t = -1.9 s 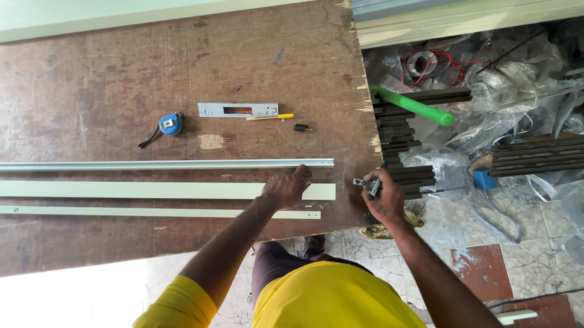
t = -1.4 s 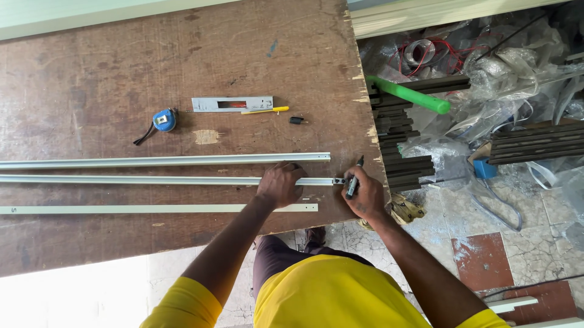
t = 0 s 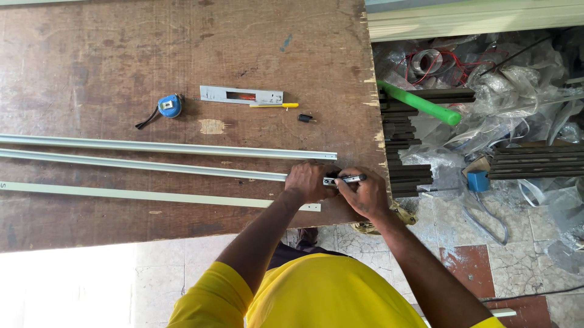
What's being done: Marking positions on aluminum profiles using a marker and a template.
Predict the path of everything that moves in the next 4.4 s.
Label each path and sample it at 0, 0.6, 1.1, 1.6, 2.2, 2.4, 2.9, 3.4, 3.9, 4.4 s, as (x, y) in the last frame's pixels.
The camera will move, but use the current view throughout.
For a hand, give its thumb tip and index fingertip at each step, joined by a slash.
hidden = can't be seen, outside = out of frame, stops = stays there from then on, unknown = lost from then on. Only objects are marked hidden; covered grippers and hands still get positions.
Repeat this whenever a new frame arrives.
black marker pen: (349, 179) (344, 176) (355, 180) (384, 188) (357, 196) (350, 196) (361, 200) (344, 196) (353, 196) (378, 175)
small metal template with holes: (329, 181) (328, 180) (330, 180) (371, 181) (341, 197) (333, 197) (325, 198) (325, 198) (326, 197) (366, 167)
thin white aluminum profile: (164, 148) (164, 148) (164, 148) (164, 148) (164, 148) (164, 148) (164, 148) (164, 148) (164, 148) (153, 154)
thin white aluminum profile: (157, 197) (157, 197) (157, 197) (155, 197) (165, 183) (167, 182) (161, 189) (160, 190) (158, 189) (155, 174)
left hand: (337, 194)/(336, 169) (335, 195)/(332, 168) (333, 195)/(336, 168) (295, 217)/(297, 191) (308, 201)/(308, 187) (316, 200)/(318, 186) (336, 214)/(334, 185) (334, 210)/(332, 185) (334, 213)/(333, 183) (304, 183)/(308, 151)
right hand: (338, 181)/(342, 176) (336, 182)/(334, 174) (346, 177)/(347, 172) (376, 187)/(381, 180) (347, 204)/(350, 197) (340, 205)/(341, 195) (350, 197)/(344, 193) (338, 202)/(336, 193) (340, 190)/(342, 185) (372, 171)/(379, 165)

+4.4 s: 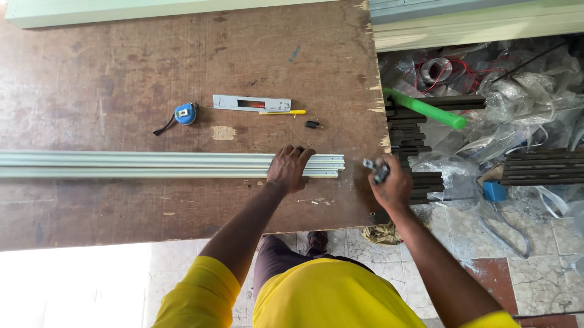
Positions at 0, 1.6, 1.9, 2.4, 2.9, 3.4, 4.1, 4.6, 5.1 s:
black marker pen: (381, 172) (191, 154) (226, 164) (309, 151) (347, 151) (308, 184) (301, 185) (296, 184) (314, 188)
small metal template with holes: (369, 164) (315, 132) (315, 132) (315, 132) (330, 158) (284, 187) (278, 187) (277, 187) (293, 189)
thin white aluminum profile: (169, 157) (94, 132) (124, 173) (155, 168) stops
thin white aluminum profile: (169, 165) (87, 146) (119, 179) (153, 175) stops
thin white aluminum profile: (169, 173) (31, 154) (83, 179) (102, 173) (127, 173) (130, 181) (122, 179) (121, 180) (130, 181)
left hand: (308, 181)/(312, 150) outside (15, 184)/(28, 171) (176, 184)/(172, 173) (258, 175)/(260, 167) (289, 194)/(289, 181) (285, 193)/(287, 181) (285, 192)/(285, 183) (275, 179)/(278, 173)
right hand: (376, 168)/(381, 162) (170, 179)/(175, 147) (220, 188)/(214, 158) (303, 143)/(308, 135) (337, 167)/(342, 154) (299, 195)/(297, 183) (289, 185)/(296, 180) (288, 188)/(287, 182) (303, 195)/(305, 190)

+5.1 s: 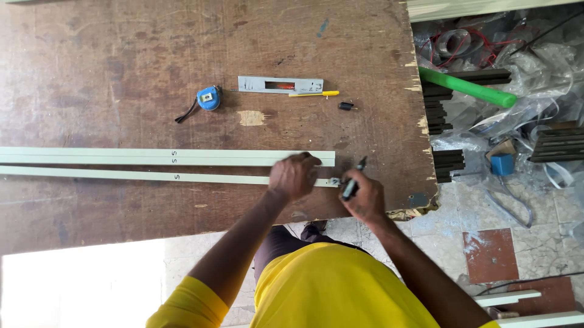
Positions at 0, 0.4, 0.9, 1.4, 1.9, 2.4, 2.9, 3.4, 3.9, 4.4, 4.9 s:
black marker pen: (354, 179) (358, 165) (377, 167) (363, 168) (360, 165) (359, 146) (377, 150) (361, 145) (378, 143) (370, 143) (377, 145)
small metal template with holes: (335, 181) (342, 169) (343, 169) (340, 169) (343, 169) (344, 154) (346, 152) (339, 151) (358, 144) (354, 146) (341, 147)
thin white aluminum profile: (164, 153) (164, 153) (164, 153) (164, 153) (164, 153) (176, 157) (178, 156) (177, 154) (176, 147) (180, 142) (175, 144)
thin white aluminum profile: (164, 161) (170, 164) (173, 164) (175, 163) stops
left hand: (315, 170)/(316, 163) (322, 173)/(319, 166) (342, 175)/(342, 164) (348, 180)/(341, 167) (326, 161)/(328, 158) (342, 161)/(337, 144) (347, 160)/(340, 148) (346, 160)/(341, 147) (338, 144)/(326, 127) (324, 152)/(324, 140) (350, 162)/(344, 137)
right hand: (342, 187)/(344, 181) (350, 173)/(352, 164) (368, 163)/(365, 157) (355, 173)/(356, 163) (351, 171)/(355, 163) (351, 155)/(354, 143) (364, 148)/(364, 147) (351, 149)/(355, 146) (363, 149)/(367, 141) (362, 150)/(364, 143) (366, 141)/(364, 136)

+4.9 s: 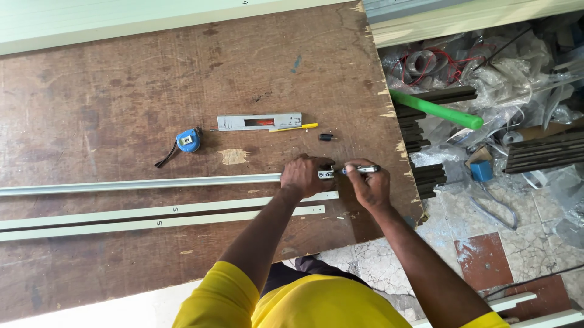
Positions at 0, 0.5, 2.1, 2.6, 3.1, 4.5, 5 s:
black marker pen: (360, 169) (343, 169) outside hidden hidden hidden hidden
small metal template with holes: (326, 174) (325, 173) hidden hidden hidden (299, 191) (299, 191)
thin white aluminum profile: (160, 183) (160, 183) hidden hidden (110, 126) stops
bundle of cream aluminum profiles: hidden hidden outside outside outside (511, 218) outside
right hand: (350, 167)/(347, 161) (334, 174)/(334, 165) outside unknown

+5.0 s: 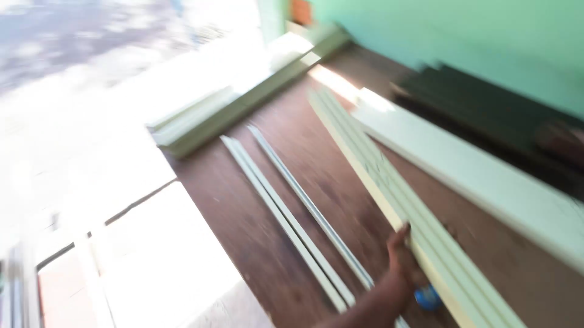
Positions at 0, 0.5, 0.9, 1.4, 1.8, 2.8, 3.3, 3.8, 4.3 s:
black marker pen: hidden hidden (496, 256) outside outside outside outside outside outside
thin white aluminum profile: (306, 200) (306, 200) (306, 200) (306, 200) (395, 280) (413, 282) stops
thin white aluminum profile: (287, 216) (287, 216) (287, 216) (287, 216) (287, 216) (376, 271) (393, 287) (410, 297) (412, 297)
bundle of cream aluminum profiles: (397, 200) (345, 150) (402, 193) (431, 227) stops
left hand: (401, 225)/(426, 216) (392, 167)/(381, 145) (391, 182)/(392, 166) outside outside outside outside outside outside

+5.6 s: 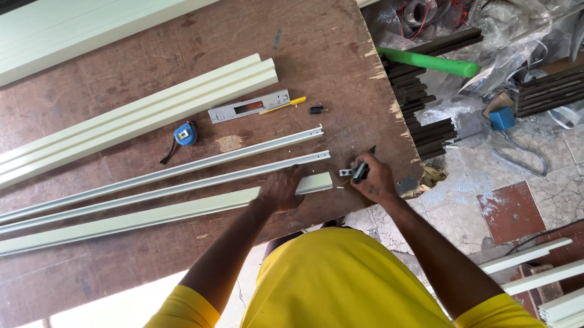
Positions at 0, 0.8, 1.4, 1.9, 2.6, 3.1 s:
black marker pen: (363, 167) (372, 171) (351, 181) (351, 178) (280, 158) (256, 46)
small metal template with holes: (346, 172) (335, 182) (335, 183) (334, 182) (330, 152) (330, 152)
thin white aluminum profile: (160, 175) (160, 175) (160, 175) (160, 175) (119, 173) (199, 74)
thin white aluminum profile: (162, 190) (162, 190) (162, 190) (162, 190) (110, 173) (183, 62)
thin white aluminum profile: (164, 215) (182, 215) (179, 214) (171, 215) (123, 189) (204, 88)
left hand: (302, 194)/(304, 173) (348, 193)/(339, 169) (346, 193)/(338, 172) (341, 191)/(337, 164) (213, 184)/(207, 150) (148, 114)/(163, 111)
right hand: (352, 175)/(356, 166) (359, 171)/(353, 163) (348, 186)/(344, 178) (345, 181)/(346, 170) (281, 166)/(277, 150) (260, 78)/(240, 56)

